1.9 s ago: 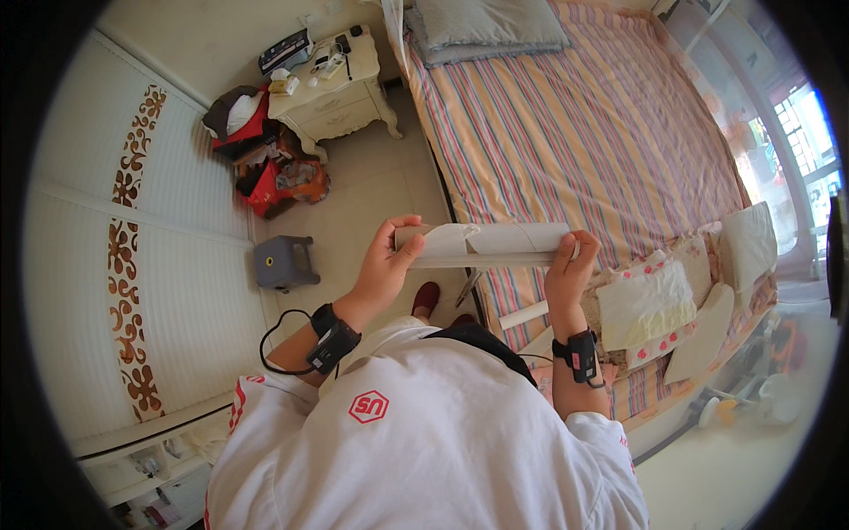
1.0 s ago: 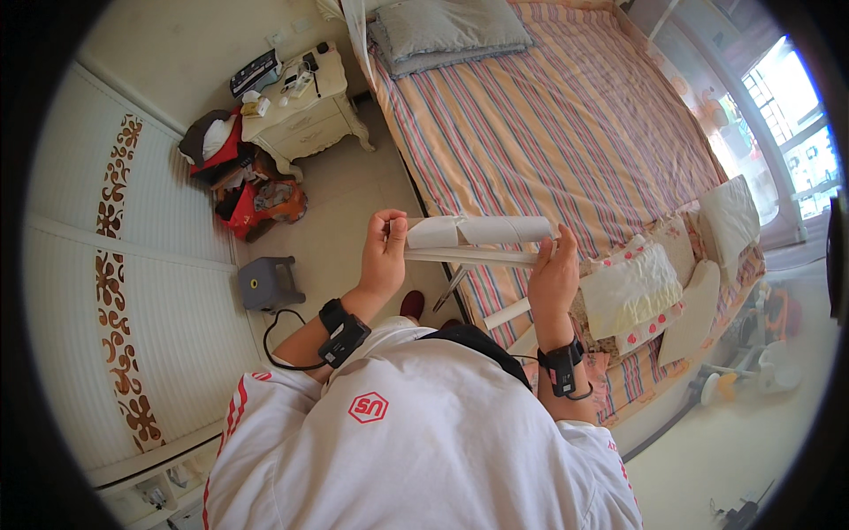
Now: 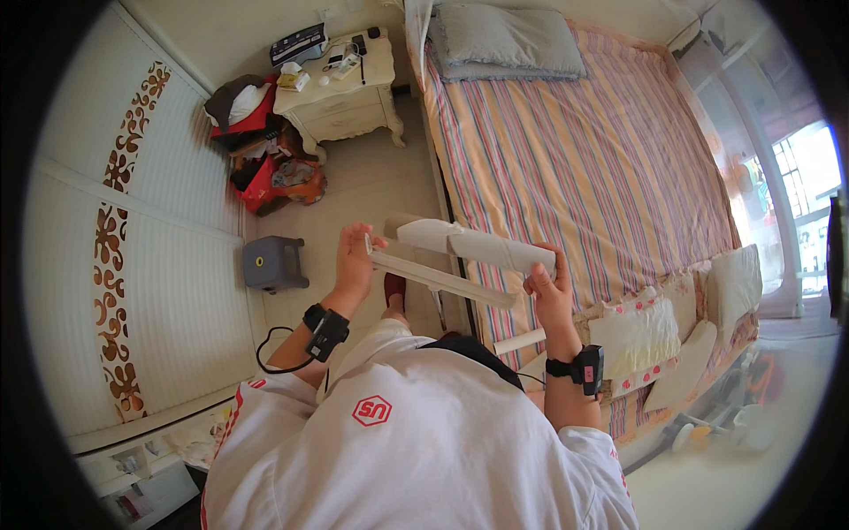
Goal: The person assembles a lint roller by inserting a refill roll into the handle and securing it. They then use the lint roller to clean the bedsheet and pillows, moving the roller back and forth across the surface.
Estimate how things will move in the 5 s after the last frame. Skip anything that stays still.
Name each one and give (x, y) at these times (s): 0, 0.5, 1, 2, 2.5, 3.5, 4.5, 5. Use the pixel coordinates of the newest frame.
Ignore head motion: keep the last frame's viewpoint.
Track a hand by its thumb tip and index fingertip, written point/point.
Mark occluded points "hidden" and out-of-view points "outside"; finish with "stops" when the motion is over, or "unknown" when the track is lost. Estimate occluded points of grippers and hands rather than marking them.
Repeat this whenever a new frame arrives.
long-handled lint roller frame: (438, 280) (335, 200) (281, 183) (277, 134) (283, 125) (386, 133) (518, 218) (518, 207)
torn used lint roll: (472, 244) (422, 114) (384, 78) (374, 57) stops
left hand: (354, 224)/(368, 228) (262, 180)/(275, 184) (219, 189)/(228, 190) (217, 138)/(228, 140) (228, 123)/(236, 127) (356, 89)/(364, 98) (505, 166)/(507, 154) (494, 163)/(502, 149)
right hand: (541, 261)/(537, 248) (478, 155)/(471, 166) (417, 101)/(409, 114) (389, 79)/(395, 86) (397, 86)/(400, 97) (435, 174)/(429, 177) (570, 287)/(553, 277) (570, 272)/(555, 263)

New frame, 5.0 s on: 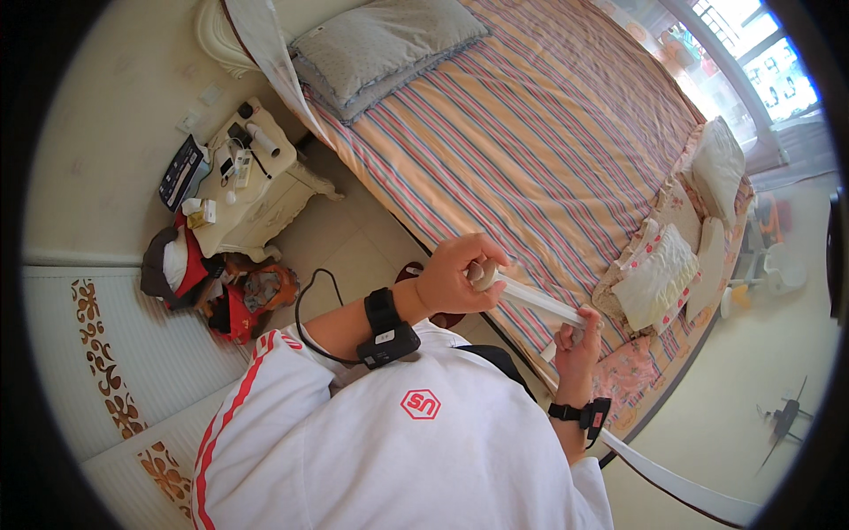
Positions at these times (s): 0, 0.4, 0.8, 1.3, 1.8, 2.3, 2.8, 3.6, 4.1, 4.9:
long-handled lint roller frame: (533, 298) (532, 289) (534, 284) (535, 280) (525, 278) (534, 291) (536, 292) (533, 289) (522, 281) (507, 284)
white refill roll: (549, 351) (549, 351) (549, 351) (549, 351) (549, 351) (549, 351) (549, 351) (549, 351) (549, 351) (558, 331)
left hand: (496, 285)/(499, 269) (493, 268)/(493, 252) (499, 269)/(495, 248) (501, 261)/(496, 245) (473, 243)/(477, 231) (494, 271)/(504, 251) (516, 283)/(510, 266) (501, 265)/(493, 260) (473, 256)/(479, 249) (445, 242)/(452, 238)
right hand: (600, 316)/(583, 313) (601, 310)/(583, 309) (600, 303)/(583, 303) (602, 299)/(585, 298) (598, 299)/(579, 299) (594, 307)/(577, 306) (591, 301)/(576, 301) (591, 297)/(576, 298) (587, 293)/(572, 293) (539, 342)/(547, 345)

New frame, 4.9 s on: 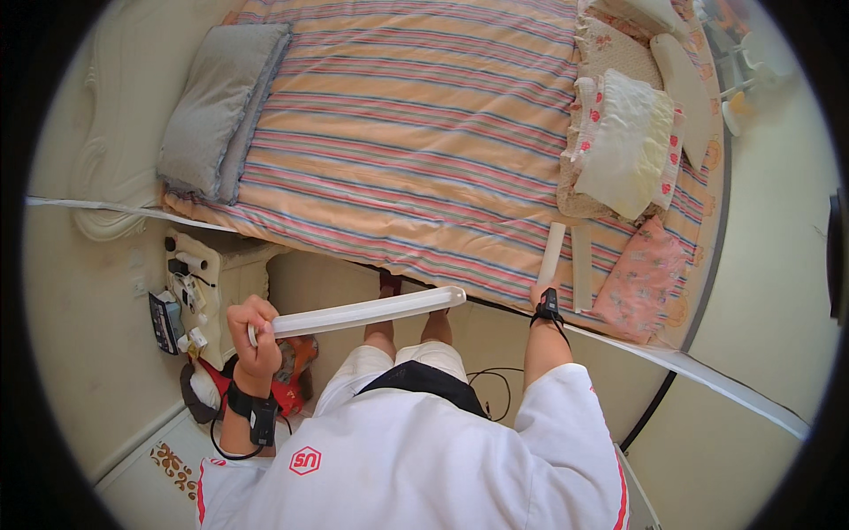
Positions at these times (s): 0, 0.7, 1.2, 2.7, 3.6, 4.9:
long-handled lint roller frame: (365, 313) (360, 324) (332, 356) hidden hidden hidden
white refill roll: (550, 257) (509, 243) (425, 300) (345, 338) (339, 335) (314, 325)
left hand: (266, 323)/(260, 322) (269, 332)/(266, 314) (280, 360)/(281, 297) (246, 357)/(258, 322) (239, 383)/(263, 322) (252, 344)/(242, 317)
right hand: (532, 282)/(546, 279) (517, 295)/(526, 278) (497, 347)/(499, 307) (449, 352)/(440, 312) (442, 340)/(429, 300) (428, 350)/(422, 280)

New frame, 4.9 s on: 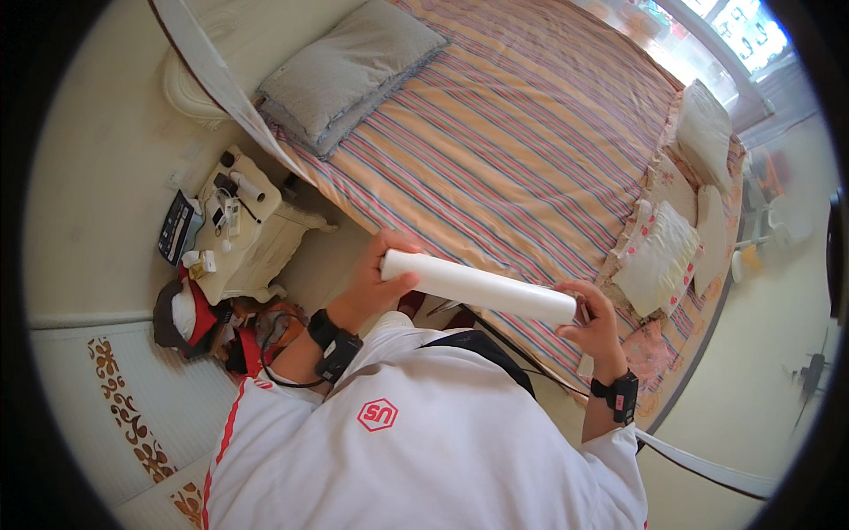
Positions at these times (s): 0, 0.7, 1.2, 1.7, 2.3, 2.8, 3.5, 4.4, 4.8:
long-handled lint roller frame: hidden (488, 304) (480, 303) (475, 302) (468, 298) hidden hidden (424, 344) (419, 339)
white refill roll: (479, 286) (479, 276) (481, 278) (472, 276) (463, 271) (477, 302) (466, 313) (421, 324) (415, 322)
small round end cap: hidden (578, 320) (578, 320) (559, 324) (537, 311) (498, 309) (503, 321) (513, 323) (518, 319)
left hand: (419, 279)/(412, 252) (405, 277)/(407, 251) (397, 266)/(403, 245) (385, 247)/(399, 232) (403, 234)/(401, 213) (491, 327)/(508, 290) (451, 336)/(471, 316) (447, 336)/(469, 317) (446, 331)/(465, 310)
right hand: (552, 333)/(565, 284) (551, 318)/(578, 299) (557, 307)/(570, 299) (540, 323)/(548, 312) (519, 314)/(530, 305) (482, 317)/(493, 309) (487, 325)/(500, 316) (486, 322)/(498, 307) (518, 336)/(511, 296)

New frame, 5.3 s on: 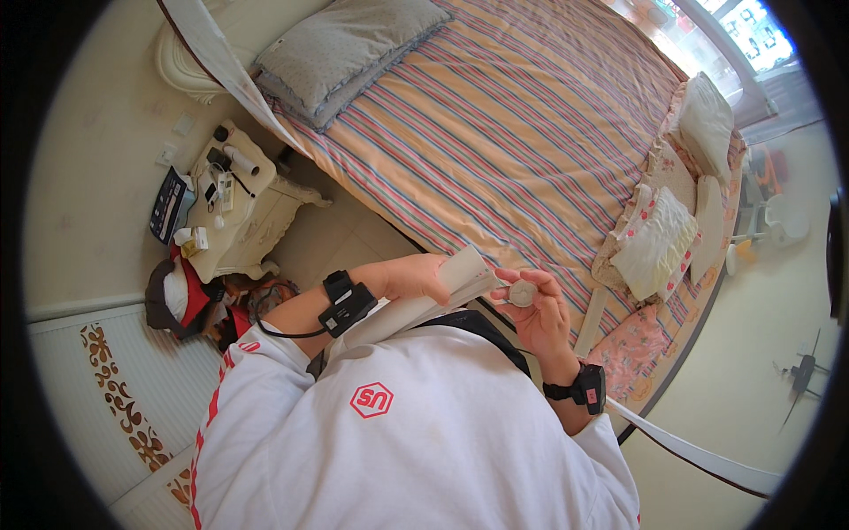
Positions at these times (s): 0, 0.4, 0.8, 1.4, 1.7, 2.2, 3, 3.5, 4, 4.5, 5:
white refill roll: (417, 299) (416, 299) (417, 298) (417, 298) (416, 298) (418, 301) (420, 307) (421, 310) (425, 317) (418, 323) (416, 321)
small round end cap: (521, 293) (498, 283) (489, 274) (488, 274) (490, 278) (496, 280) (505, 295) (509, 300) (505, 310) (498, 318) hidden
left hand: (450, 306)/(468, 287) (450, 304)/(467, 285) (452, 302)/(465, 283) (451, 301)/(463, 282) (450, 303)/(464, 284) (451, 306)/(465, 287) (448, 317)/(468, 304) (447, 320)/(467, 316) (445, 331)/(462, 326) (437, 338)/(469, 327) (435, 337)/(470, 325)
right hand: (532, 292)/(522, 270) (503, 287)/(507, 275) (493, 285)/(488, 271) (490, 286)/(488, 271) (492, 284)/(499, 273) (488, 285)/(497, 262) (495, 290)/(494, 268) (499, 295)/(500, 275) (490, 306)/(487, 284) (486, 340)/(476, 302) (495, 320)/(474, 294)

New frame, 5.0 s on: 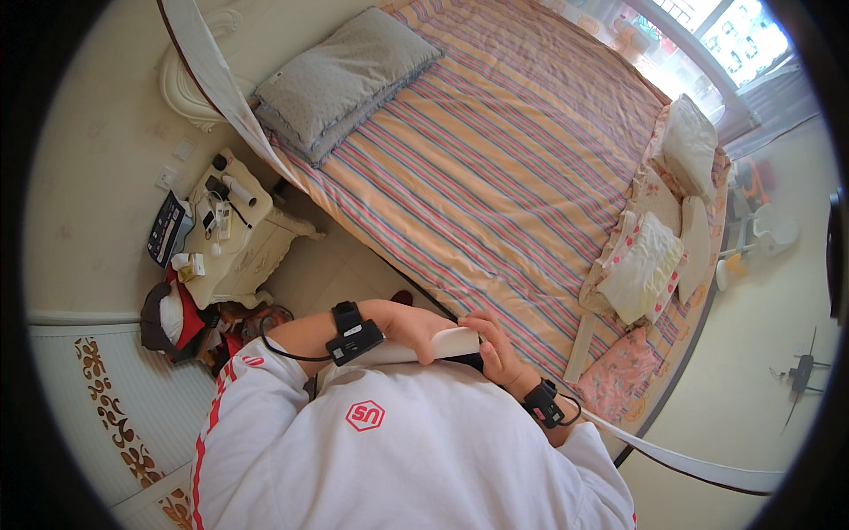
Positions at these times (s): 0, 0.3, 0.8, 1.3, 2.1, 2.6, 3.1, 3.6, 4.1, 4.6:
long-handled lint roller frame: hidden hidden hidden hidden hidden hidden (491, 284) (518, 278) (502, 270) (487, 255)
white refill roll: (407, 350) (406, 348) (404, 349) (401, 349) (402, 348) (402, 327) (487, 262) (518, 255) (493, 240) (472, 226)
left hand: (426, 364)/(459, 353) (427, 362)/(457, 353) (425, 362)/(456, 354) (422, 363)/(455, 347) (425, 359)/(452, 345) (417, 342)/(450, 324) (388, 288)/(407, 231) (461, 283)/(466, 242) (421, 229)/(442, 227) (408, 198)/(415, 191)
right hand: (481, 347)/(462, 324) (475, 344)/(462, 321) (474, 342)/(457, 325) (476, 341)/(454, 319) (452, 357)/(462, 288) (459, 328)/(460, 293) (569, 267)/(571, 246) (577, 273)/(583, 255) (500, 332)/(512, 344) (498, 351)/(510, 370)

